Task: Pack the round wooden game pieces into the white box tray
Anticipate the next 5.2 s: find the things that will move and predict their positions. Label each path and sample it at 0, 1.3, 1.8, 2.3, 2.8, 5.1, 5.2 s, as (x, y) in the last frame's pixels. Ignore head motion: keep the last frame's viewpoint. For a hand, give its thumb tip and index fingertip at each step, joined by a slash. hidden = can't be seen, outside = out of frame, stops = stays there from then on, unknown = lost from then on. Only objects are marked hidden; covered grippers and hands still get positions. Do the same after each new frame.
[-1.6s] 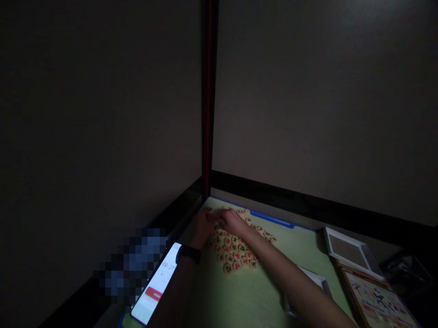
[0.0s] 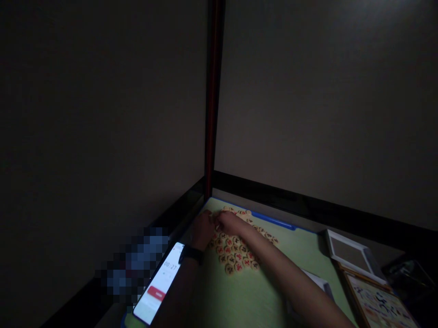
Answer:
left hand: (210, 217)/(212, 216) (216, 224)/(222, 220) (211, 225)/(218, 221) (210, 223)/(214, 220) (223, 217)/(225, 210) (217, 223)/(221, 225) (216, 223)/(220, 224)
right hand: (219, 230)/(215, 230) (232, 215)/(226, 213) (222, 218)/(220, 217) (223, 216)/(219, 215) (218, 213)/(217, 217) (230, 218)/(221, 217) (231, 219)/(224, 220)

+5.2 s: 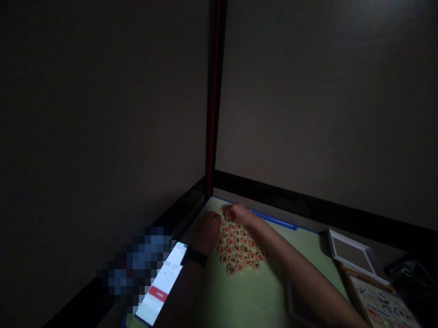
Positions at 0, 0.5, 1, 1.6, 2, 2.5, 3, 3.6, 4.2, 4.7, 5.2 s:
left hand: (217, 222)/(221, 224) (217, 222)/(221, 223) (216, 221)/(219, 222) (216, 221)/(220, 221) (214, 223)/(219, 216) (215, 219)/(219, 216) (217, 216)/(220, 214) (248, 219)/(249, 213) (252, 214)/(249, 218) (230, 209)/(232, 214) (213, 207)/(216, 208)
right hand: (232, 218)/(225, 219) (236, 212)/(232, 216) (231, 213)/(225, 213) (237, 218)/(231, 220) (244, 213)/(236, 215) (243, 219)/(238, 222) (261, 216)/(253, 214) (259, 221)/(253, 218) (261, 221)/(259, 221) (260, 218)/(257, 218) (242, 212)/(238, 209)

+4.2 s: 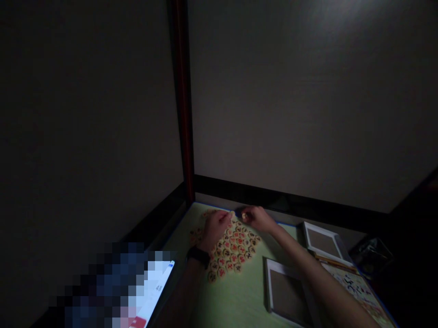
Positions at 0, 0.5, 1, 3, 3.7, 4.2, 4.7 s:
round wooden game piece: hidden hidden hidden (208, 213) (246, 213) (238, 217) hidden
left hand: (232, 216)/(230, 220) (210, 214)/(213, 218) (192, 213)/(196, 214) (203, 213)/(205, 213) (214, 222)/(211, 216) (209, 221)/(207, 212) (195, 223)/(197, 220)
right hand: (243, 222)/(241, 222) (242, 219)/(240, 219) (225, 214)/(221, 212) (204, 215)/(204, 213) (241, 216)/(241, 214) (239, 219)/(236, 221) (234, 215)/(230, 216)

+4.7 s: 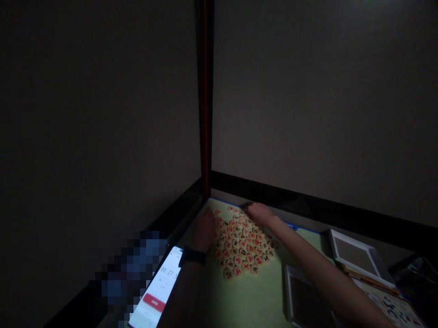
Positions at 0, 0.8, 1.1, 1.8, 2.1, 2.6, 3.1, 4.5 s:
left hand: (211, 219)/(213, 215) (228, 210)/(229, 210) (239, 205)/(240, 207) (231, 215)/(233, 217) (238, 213)/(240, 217) (245, 217)/(245, 218) (245, 215)/(247, 216) unknown
right hand: (250, 213)/(245, 214) (242, 218)/(239, 213) (239, 213)/(235, 209) (248, 215)/(244, 219) (246, 216)/(243, 217) (256, 212)/(248, 209) (255, 216)/(248, 218) (260, 225)/(257, 228)

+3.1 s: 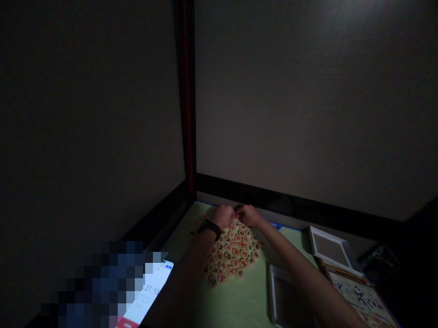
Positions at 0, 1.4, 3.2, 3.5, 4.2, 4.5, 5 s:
white box tray: (292, 298) (292, 298) (292, 298) (292, 298) (292, 298) (292, 298) (286, 305)
right hand: (241, 218)/(234, 220) (246, 227)/(243, 229) (239, 218)/(235, 216) (243, 225)/(240, 225) (243, 223)/(238, 213) (281, 259)/(273, 250) (275, 287)/(264, 283)

